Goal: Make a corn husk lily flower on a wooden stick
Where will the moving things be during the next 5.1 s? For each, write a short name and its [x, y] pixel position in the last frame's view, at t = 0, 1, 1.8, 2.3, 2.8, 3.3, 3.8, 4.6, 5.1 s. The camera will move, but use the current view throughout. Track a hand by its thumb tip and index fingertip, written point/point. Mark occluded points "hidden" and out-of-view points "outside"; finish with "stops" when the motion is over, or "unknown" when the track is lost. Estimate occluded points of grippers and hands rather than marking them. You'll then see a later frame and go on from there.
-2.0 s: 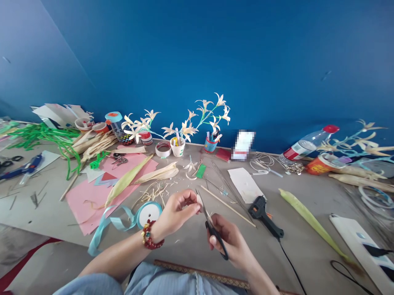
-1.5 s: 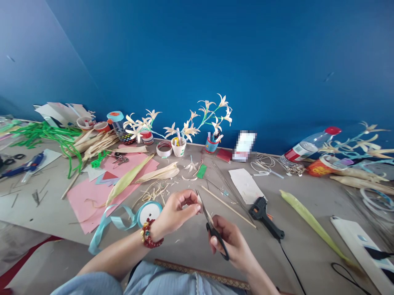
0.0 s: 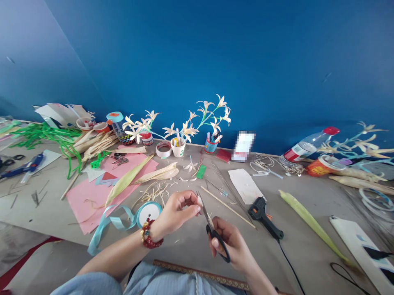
black-handled scissors: [211, 226] [210, 226] [212, 230] [219, 213] [215, 217] [221, 217] [207, 230] stops
small corn husk petal: [200, 203] [200, 203] [199, 205] [205, 226] [204, 231] [201, 219] [194, 204] stops
left hand: [201, 207]/[198, 210] [201, 207]/[198, 209] [201, 209]/[196, 210] [197, 232]/[200, 233] [199, 235]/[200, 237] [205, 220]/[201, 224] [196, 205]/[195, 211] [199, 205]/[196, 212] [201, 209]/[195, 215]
right hand: [212, 240]/[216, 238] [212, 240]/[215, 239] [214, 241]/[219, 242] [206, 230]/[213, 218] [206, 234]/[213, 225] [207, 230]/[213, 216] [209, 247]/[208, 242] [208, 244]/[210, 239] [210, 247]/[212, 241]

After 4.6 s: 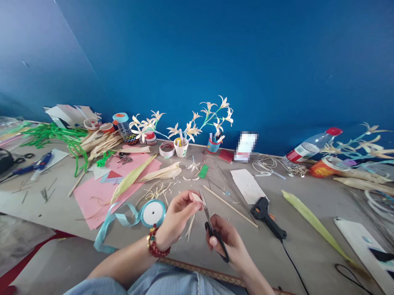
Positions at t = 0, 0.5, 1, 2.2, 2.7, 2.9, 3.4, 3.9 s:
small corn husk petal: [198, 199] [199, 202] [199, 202] [201, 206] [201, 207] [201, 207] stops
left hand: [202, 201]/[200, 209] [204, 205]/[199, 211] [204, 207]/[199, 211] [204, 212]/[202, 218] [205, 213]/[202, 220] [204, 214]/[201, 220] [200, 213]/[198, 217] [202, 213]/[198, 218]

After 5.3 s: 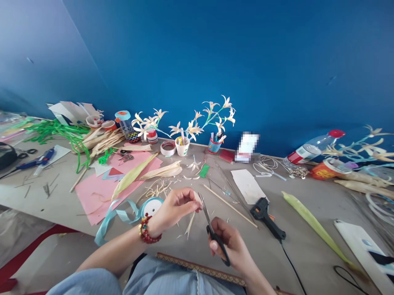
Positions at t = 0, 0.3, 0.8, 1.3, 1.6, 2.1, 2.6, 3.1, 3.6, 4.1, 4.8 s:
black-handled scissors: [211, 228] [210, 229] [218, 221] [221, 210] [220, 208] [208, 225] stops
small corn husk petal: [199, 199] [198, 201] [198, 199] [200, 211] [203, 221] [202, 199] [202, 196] [201, 195] [201, 195] stops
left hand: [202, 203]/[198, 208] [200, 204]/[198, 209] [202, 203]/[197, 209] [196, 199]/[198, 207] [202, 220]/[199, 221] [200, 203]/[197, 204] stops
right hand: [211, 242]/[215, 239] [209, 243]/[215, 242] [210, 230]/[217, 230] [205, 216]/[215, 207] [207, 221]/[212, 212] [207, 235]/[205, 232] [202, 235]/[202, 232] [201, 232]/[205, 233] [201, 231]/[205, 232] [199, 231]/[206, 232] [204, 234]/[210, 235]

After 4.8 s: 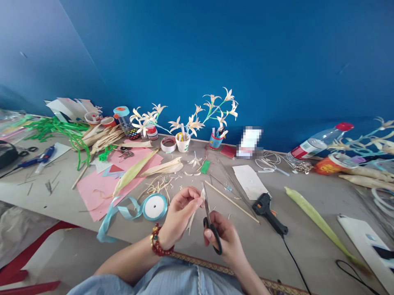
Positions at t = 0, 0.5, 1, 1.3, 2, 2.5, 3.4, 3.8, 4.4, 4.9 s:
black-handled scissors: [208, 220] [208, 221] [208, 221] [208, 221] [208, 221] [208, 222] [215, 205] [215, 210] stops
small corn husk petal: [203, 195] [202, 197] [202, 197] [202, 197] [203, 198] [203, 198] [201, 200] [210, 206] [205, 202] [205, 199]
left hand: [202, 199]/[199, 202] [203, 200]/[198, 204] [202, 201]/[198, 205] [202, 200]/[199, 204] [203, 202]/[199, 204] [203, 202]/[199, 205] [203, 202]/[198, 206] [210, 208]/[205, 210] [202, 195]/[202, 199] [205, 201]/[205, 203]
right hand: [206, 231]/[211, 231] [206, 231]/[211, 232] [205, 232]/[211, 232] [205, 232]/[211, 233] [206, 232]/[211, 233] [205, 232]/[211, 234] [216, 209]/[223, 204] [218, 216]/[222, 211] [210, 203]/[212, 208] [208, 204]/[209, 211]

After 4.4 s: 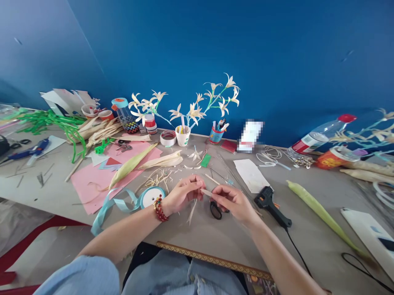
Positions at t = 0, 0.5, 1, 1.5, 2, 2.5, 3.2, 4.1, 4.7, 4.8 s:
small corn husk petal: [206, 193] [206, 189] [202, 188] [207, 190] [213, 195] [213, 193] [212, 206] [212, 200] [210, 190] [214, 192]
wooden stick: [231, 193] [231, 193] [232, 194] [221, 181] [208, 183] [206, 186] [207, 192] [205, 190] [233, 172] [233, 173]
left hand: [204, 184]/[204, 190] [207, 191]/[206, 193] [205, 190]/[200, 194] [207, 192]/[203, 196] [210, 197]/[208, 198] [208, 194]/[207, 197] [210, 204]/[208, 208] [210, 202]/[208, 205] [207, 192]/[202, 196] [209, 194]/[204, 197]
right hand: [212, 194]/[214, 199] [210, 194]/[211, 202] [241, 198]/[240, 203] [229, 190]/[230, 193] [215, 192]/[217, 205] [211, 197]/[210, 207] [214, 203]/[220, 223] [213, 198]/[220, 218] [225, 188]/[224, 191] [223, 194]/[221, 194]

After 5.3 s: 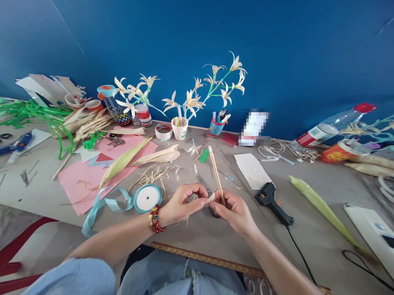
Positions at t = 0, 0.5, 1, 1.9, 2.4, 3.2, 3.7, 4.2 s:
small corn husk petal: [211, 197] [211, 200] [212, 197] [213, 200] [212, 199] [213, 197] [214, 196] [211, 208]
wooden stick: [218, 179] [218, 178] [222, 177] [229, 176] [228, 179] [231, 175] [236, 172] [224, 179]
left hand: [209, 200]/[206, 203] [211, 201]/[206, 205] [212, 203]/[206, 204] [208, 195]/[208, 207] [208, 196]/[203, 203] [207, 199]/[205, 205] [210, 196]/[204, 202] [210, 207]/[207, 211]
right hand: [210, 201]/[218, 208] [212, 204]/[217, 208] [214, 200]/[219, 205] [219, 196]/[219, 202] [217, 202]/[217, 197] [220, 192]/[218, 201] [226, 190]/[219, 197] [215, 205]/[215, 207]

